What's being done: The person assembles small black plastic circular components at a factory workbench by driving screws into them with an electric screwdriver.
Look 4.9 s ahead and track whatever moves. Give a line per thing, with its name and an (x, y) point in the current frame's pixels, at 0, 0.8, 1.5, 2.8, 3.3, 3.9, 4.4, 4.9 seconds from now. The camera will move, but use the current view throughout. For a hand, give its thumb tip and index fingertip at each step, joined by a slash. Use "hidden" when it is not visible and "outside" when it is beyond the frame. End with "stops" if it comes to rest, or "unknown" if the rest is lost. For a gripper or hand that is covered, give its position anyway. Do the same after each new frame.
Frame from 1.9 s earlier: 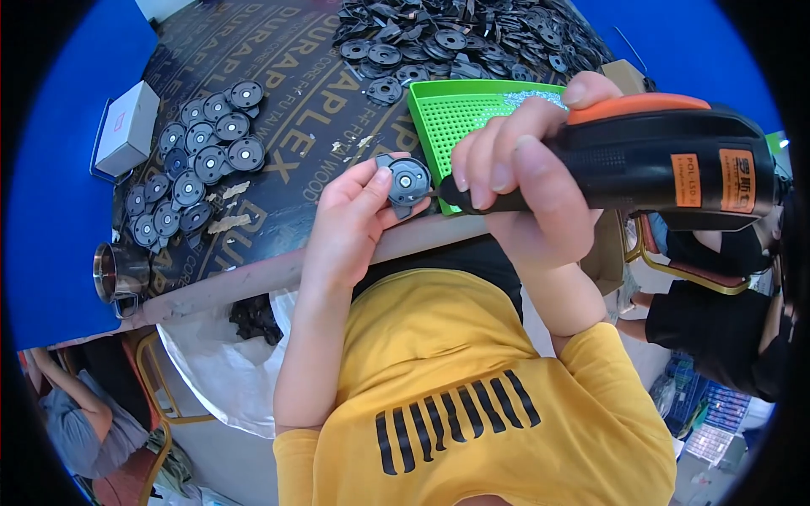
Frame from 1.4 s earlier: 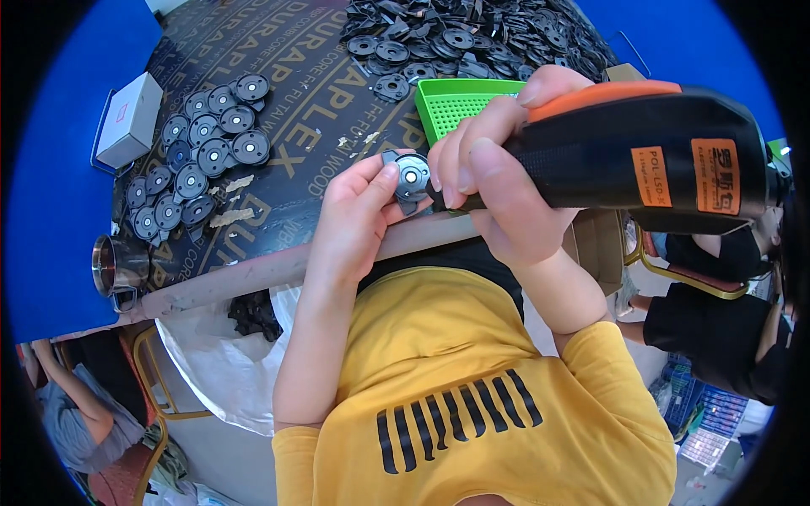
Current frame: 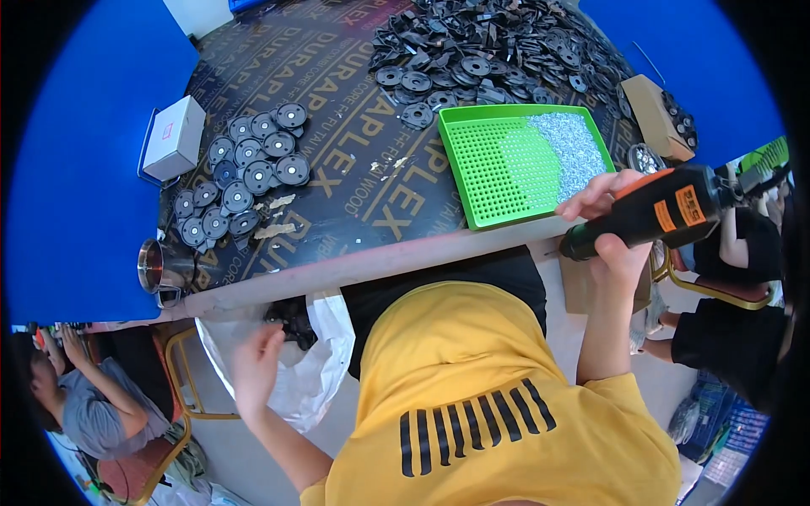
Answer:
black and orange electric screwdriver: (652, 211) (683, 170) (620, 123) (593, 117) (589, 117) (557, 105) (556, 103) (634, 125)
black plastic disc: (292, 170) (361, 229) (441, 195) (445, 206) (445, 206) (442, 206) (442, 206) (441, 197)
left hand: (276, 338)/(274, 329) (347, 231)/(346, 205) (438, 191)/(443, 181) (453, 202)/(457, 192) (453, 200)/(457, 191) (450, 203)/(454, 194) (450, 202)/(454, 193) (442, 192)/(449, 182)
right hand: (600, 248)/(614, 181) (634, 159)/(657, 125) (557, 125)/(580, 102) (495, 127)/(516, 69) (486, 131)/(509, 72) (447, 144)/(468, 86) (445, 135)/(469, 80) (575, 125)/(597, 94)

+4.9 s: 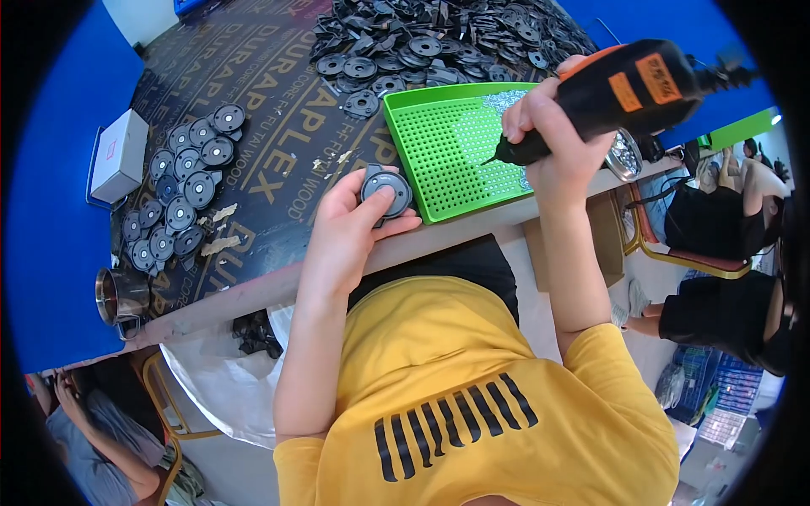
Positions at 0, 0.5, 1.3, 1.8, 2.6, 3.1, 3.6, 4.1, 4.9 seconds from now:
black and orange electric screwdriver: (605, 99) (583, 91) (600, 115) (571, 106) (565, 120) (605, 78) (580, 81) (581, 81) (527, 78)
black plastic disc: (386, 194) (386, 196) (389, 197) (390, 198) (389, 200) (385, 192) (387, 186) (374, 179) (382, 178)
left hand: (390, 186)/(397, 175) (389, 190)/(396, 177) (393, 194)/(399, 179) (394, 197)/(400, 182) (395, 198)/(401, 179) (388, 188)/(392, 169) (369, 175)/(392, 163) (363, 179)/(369, 157) (366, 172)/(375, 153)
right hand: (536, 101)/(560, 65) (518, 93)/(542, 64) (496, 121)/(521, 44) (457, 128)/(483, 57) (440, 144)/(474, 74) (523, 73)/(541, 58) (518, 77)/(531, 72) (522, 79)/(537, 64) (392, 130)/(419, 61)

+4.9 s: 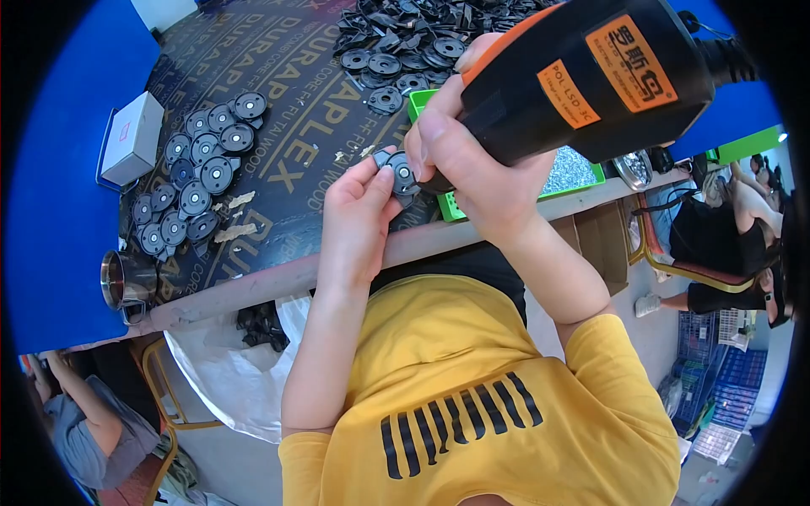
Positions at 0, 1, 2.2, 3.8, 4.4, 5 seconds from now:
black and orange electric screwdriver: (559, 86) (551, 131) (625, 186) (627, 193) (585, 173) (563, 150)
black plastic disc: (202, 226) (202, 226) (202, 226) (406, 220) (465, 233) (447, 230)
left hand: (389, 167)/(397, 149) (393, 170)/(406, 154) (235, 320)/(240, 316) (400, 217)/(404, 184) (455, 232)/(459, 191) (449, 221)/(456, 193)
right hand: (429, 125)/(461, 61) (424, 154)/(459, 101) (588, 224)/(586, 156) (574, 215)/(594, 164) (491, 223)/(523, 166) (480, 203)/(508, 143)

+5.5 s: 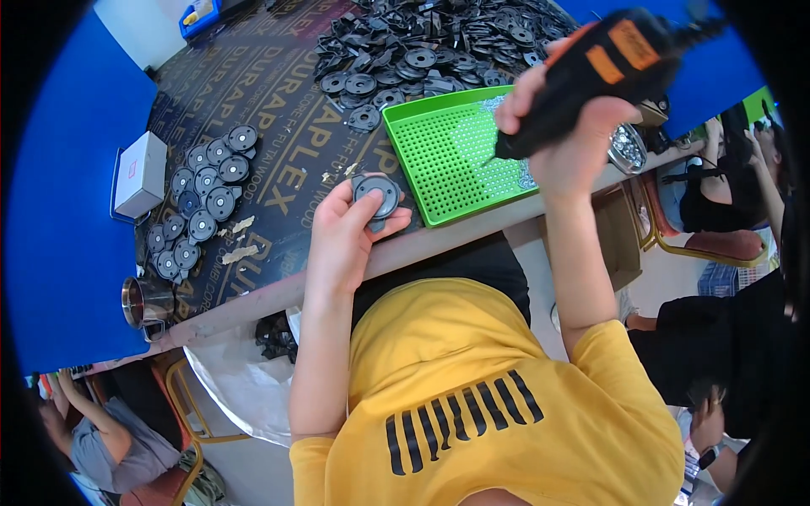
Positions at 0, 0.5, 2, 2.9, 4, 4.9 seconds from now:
black and orange electric screwdriver: (585, 82) (531, 58) (425, 50) (471, 50) (535, 66) (516, 61)
left hand: (377, 190)/(384, 181) (384, 197)/(394, 183) (393, 196)/(400, 189) (389, 197)/(395, 190) unknown
right hand: (638, 119)/(547, 48) (549, 73)/(495, 57) (465, 47)/(358, 58) (524, 64)/(401, 38) (549, 63)/(500, 49) (591, 81)/(433, 42)

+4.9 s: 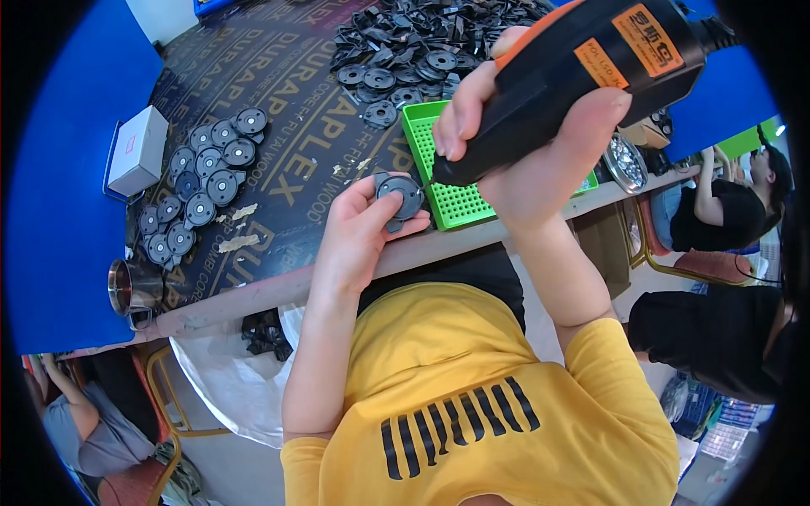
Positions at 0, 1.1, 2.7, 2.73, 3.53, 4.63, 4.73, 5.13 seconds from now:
black and orange electric screwdriver: (570, 78) (527, 88) (599, 87) (591, 88) (518, 88) (619, 208) (618, 214) (607, 181)
black plastic disc: (400, 197) (394, 201) (397, 194) (396, 195) (397, 195) (393, 247) (366, 302) hidden
left hand: (398, 191)/(409, 180) (397, 194)/(406, 186) (374, 175)/(402, 176) (374, 175)/(403, 176) (374, 173)/(405, 173) (374, 238)/(395, 230) (349, 300)/(368, 285) (249, 338)/(237, 332)
right hand: (639, 110)/(485, 45) (553, 136)/(434, 90) (670, 118)/(547, 35) (669, 127)/(537, 35) (582, 118)/(420, 73) (574, 251)/(574, 157) (564, 277)/(579, 179) (544, 197)/(569, 152)

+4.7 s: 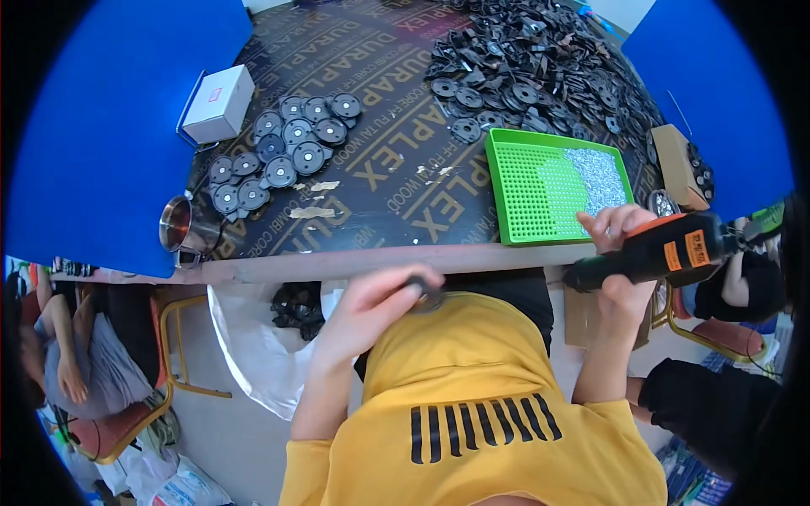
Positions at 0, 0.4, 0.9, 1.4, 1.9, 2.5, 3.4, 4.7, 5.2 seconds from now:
black and orange electric screwdriver: (654, 250) (648, 225) (641, 222) (647, 224) (624, 102) (605, 93) (565, 93) (635, 92) (611, 105)
black plastic disc: (308, 158) (308, 158) (308, 158) (385, 172) (469, 193) (470, 199) (474, 201) (465, 194) (465, 189)
left hand: (410, 287)/(429, 278) (288, 308)/(276, 299) (295, 152)/(289, 128) (309, 178)/(313, 152) (469, 190)/(472, 185) (472, 194)/(476, 192) (480, 196)/(484, 194) (469, 190)/(472, 188) (460, 176)/(469, 182)
right hand: (606, 294)/(628, 218) (596, 230)/(622, 195) (589, 226)/(616, 194) (594, 231)/(622, 194) (588, 94)/(593, 103) (566, 91)/(585, 83) (500, 98)/(516, 98) (579, 88)/(595, 77) (574, 99)/(581, 107)

